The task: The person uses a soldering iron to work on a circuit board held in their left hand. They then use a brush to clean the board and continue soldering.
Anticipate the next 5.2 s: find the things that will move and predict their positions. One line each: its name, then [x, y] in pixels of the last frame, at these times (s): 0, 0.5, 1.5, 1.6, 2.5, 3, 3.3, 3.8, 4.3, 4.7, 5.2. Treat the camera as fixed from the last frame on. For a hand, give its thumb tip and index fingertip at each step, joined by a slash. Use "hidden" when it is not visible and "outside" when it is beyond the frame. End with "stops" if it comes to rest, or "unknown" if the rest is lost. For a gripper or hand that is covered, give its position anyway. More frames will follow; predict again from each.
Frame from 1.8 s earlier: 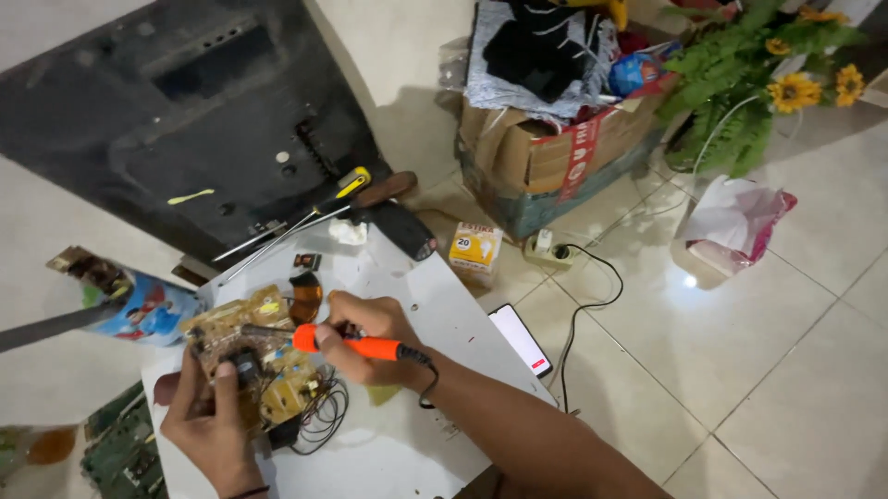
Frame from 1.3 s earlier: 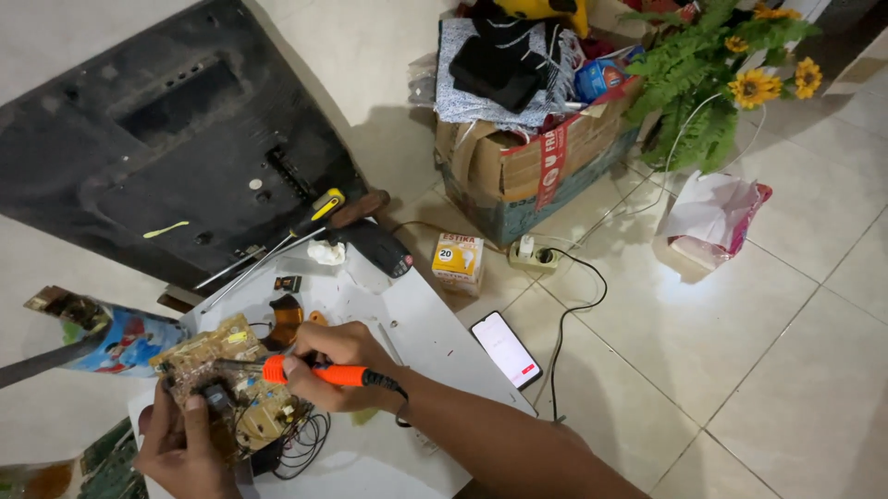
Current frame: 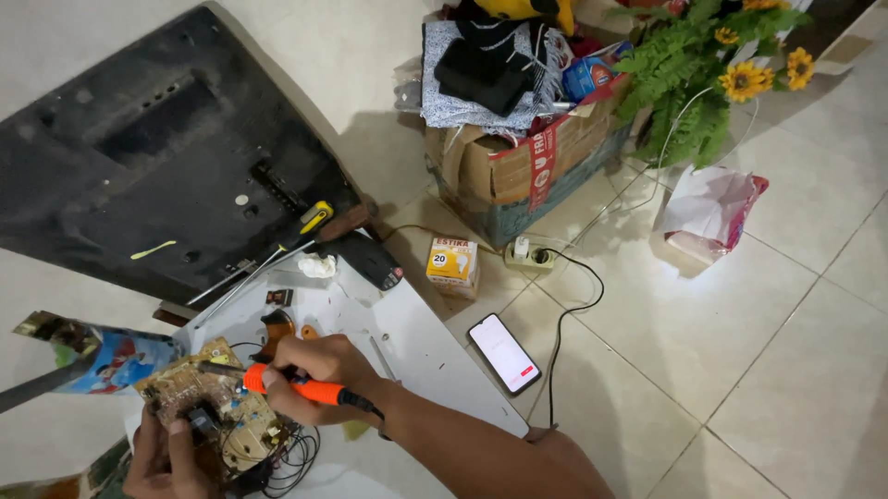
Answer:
orange soldering iron: [283, 383] [259, 382] [257, 377] [259, 377] [261, 379] [257, 384] [250, 393] [254, 392] [249, 393] [251, 390] [244, 396]
yellow-brown circuit board: [201, 398] [205, 399] [206, 406] [207, 405] [206, 409] [203, 411] [200, 413] [193, 420] [198, 416] [197, 414] [189, 419]
left hand: [178, 414]/[143, 413] [180, 417]/[146, 410] [198, 420]/[171, 398] [197, 421]/[170, 400] [200, 424]/[172, 402] [198, 426]/[169, 404] [194, 429]/[166, 408] [191, 429]/[161, 407] [194, 429]/[165, 405] [191, 430]/[164, 409] [184, 429]/[152, 408]
right hand: [269, 379]/[278, 378] [245, 375]/[264, 377] [242, 357]/[262, 378] [244, 355]/[264, 375] [249, 359]/[270, 380] [244, 365]/[262, 387] [240, 375]/[258, 400] [243, 371]/[260, 396] [239, 376]/[257, 401] [240, 370]/[259, 394] [235, 380]/[252, 402]

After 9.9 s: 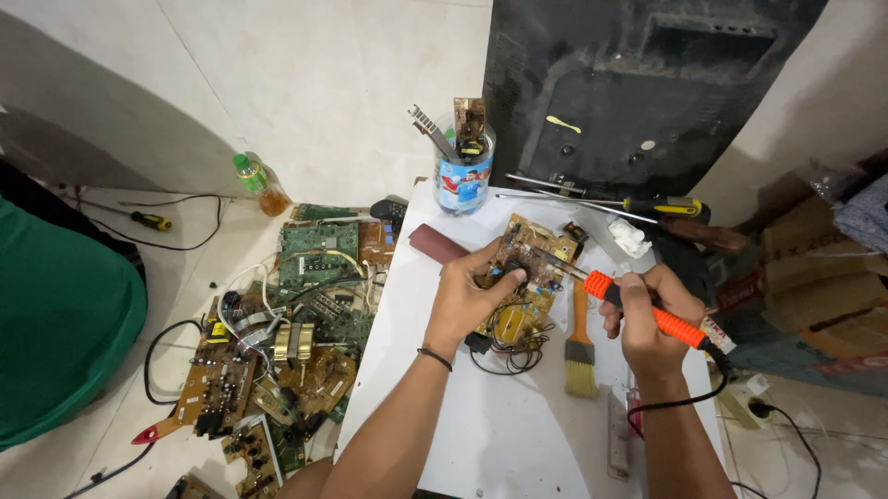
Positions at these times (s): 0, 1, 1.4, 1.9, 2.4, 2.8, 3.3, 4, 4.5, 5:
right hand: [628, 276]/[615, 306] [631, 277]/[621, 312] [631, 276]/[624, 312] [632, 275]/[645, 316] [631, 271]/[644, 314] [632, 270]/[647, 315] [634, 272]/[647, 317] [641, 270]/[645, 308] stops

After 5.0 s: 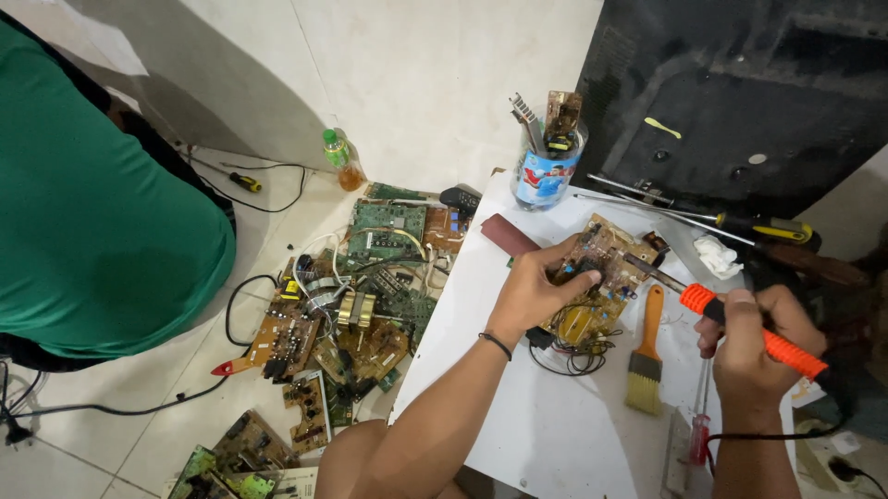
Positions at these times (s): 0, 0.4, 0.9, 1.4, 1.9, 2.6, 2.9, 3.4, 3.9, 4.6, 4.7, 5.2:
right hand: [737, 288]/[736, 328] [738, 290]/[741, 336] [741, 293]/[747, 339] [750, 293]/[749, 336] [747, 294]/[746, 338] [759, 294]/[751, 335] [747, 289]/[740, 331] [731, 296]/[728, 337] [740, 293]/[737, 340] stops

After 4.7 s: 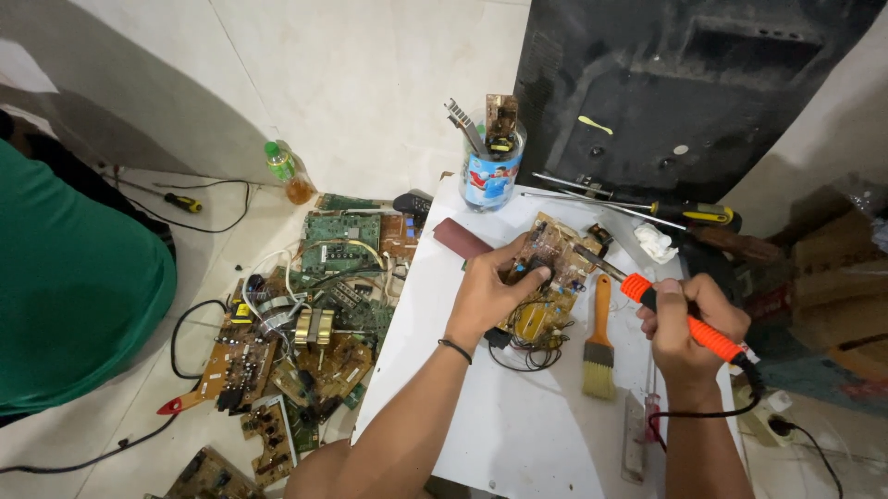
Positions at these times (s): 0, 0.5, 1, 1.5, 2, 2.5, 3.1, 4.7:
orange soldering iron: [655, 301] [656, 302] [661, 301] [666, 302] [667, 306] [661, 302] [666, 305] [676, 294]
right hand: [671, 279]/[669, 322] [672, 279]/[669, 320] [679, 277]/[679, 322] [682, 279]/[683, 321] [678, 282]/[678, 319] [670, 279]/[679, 318] [674, 282]/[672, 312] [687, 273]/[691, 309]

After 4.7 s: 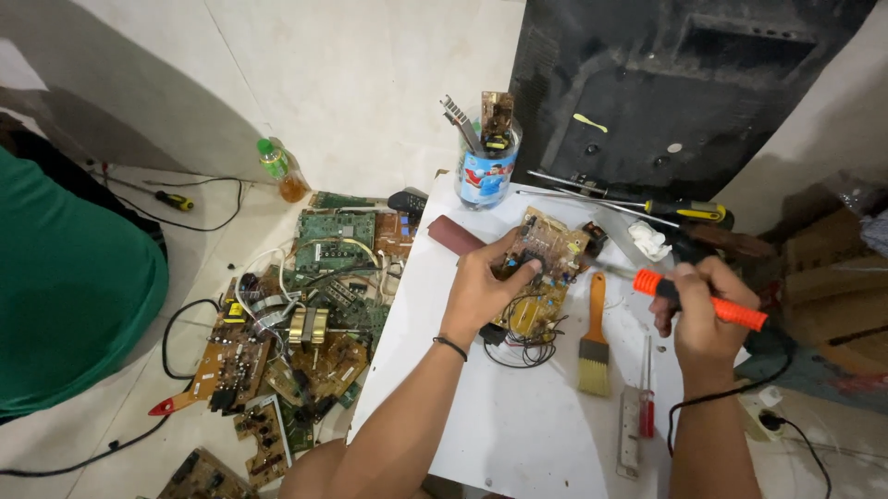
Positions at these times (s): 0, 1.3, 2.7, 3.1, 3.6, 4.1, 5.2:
orange soldering iron: [670, 291] outside outside outside hidden hidden hidden
red-handled screwdriver: [647, 387] [647, 387] [647, 387] [647, 387] [674, 354] [577, 262] [595, 275]
left hand: [536, 262]/[518, 227] [543, 265]/[532, 233] [545, 267]/[535, 239] [541, 266]/[534, 253] [534, 255]/[518, 227] [542, 259]/[518, 220] [552, 268]/[526, 221]
right hand: [680, 270]/[685, 305] outside outside [729, 446]/[723, 423] [660, 381]/[668, 377] [597, 299]/[590, 263] [608, 294]/[605, 272]

